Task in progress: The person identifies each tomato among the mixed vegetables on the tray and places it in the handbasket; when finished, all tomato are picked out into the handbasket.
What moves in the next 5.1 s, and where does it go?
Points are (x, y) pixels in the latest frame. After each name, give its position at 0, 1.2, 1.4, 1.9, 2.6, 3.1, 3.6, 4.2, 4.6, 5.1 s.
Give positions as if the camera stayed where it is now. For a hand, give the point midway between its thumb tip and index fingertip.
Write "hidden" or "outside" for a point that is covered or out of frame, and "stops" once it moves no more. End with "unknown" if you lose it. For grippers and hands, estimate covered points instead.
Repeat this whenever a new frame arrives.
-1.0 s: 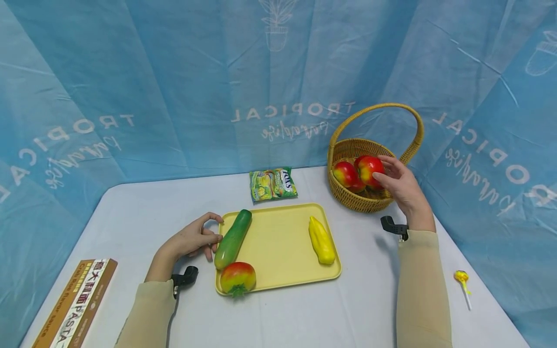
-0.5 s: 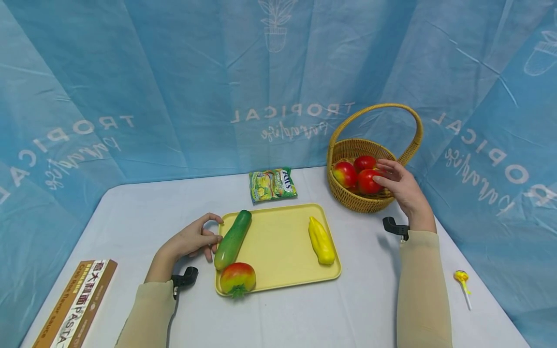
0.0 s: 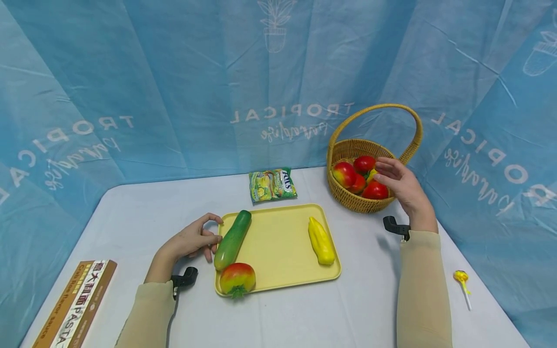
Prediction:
red-yellow tomato with green stem: (238, 278) (238, 278) (238, 278) (238, 278) (238, 278) (237, 279) (237, 279) (243, 261) (264, 223) (289, 195)
right hand: (369, 166) (283, 193) (265, 209) (239, 246) (230, 273) (228, 279) (230, 279) (239, 258) (261, 220) (288, 191)

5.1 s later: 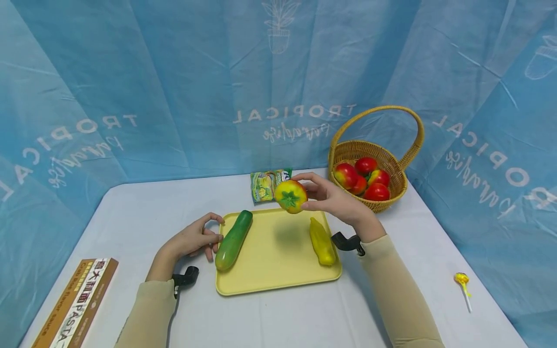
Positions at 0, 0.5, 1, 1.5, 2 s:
red-yellow tomato with green stem: (291, 195) (316, 177) (353, 163) (368, 169) (370, 175)
right hand: (290, 192) (316, 173) (352, 159) (366, 164) (367, 170)

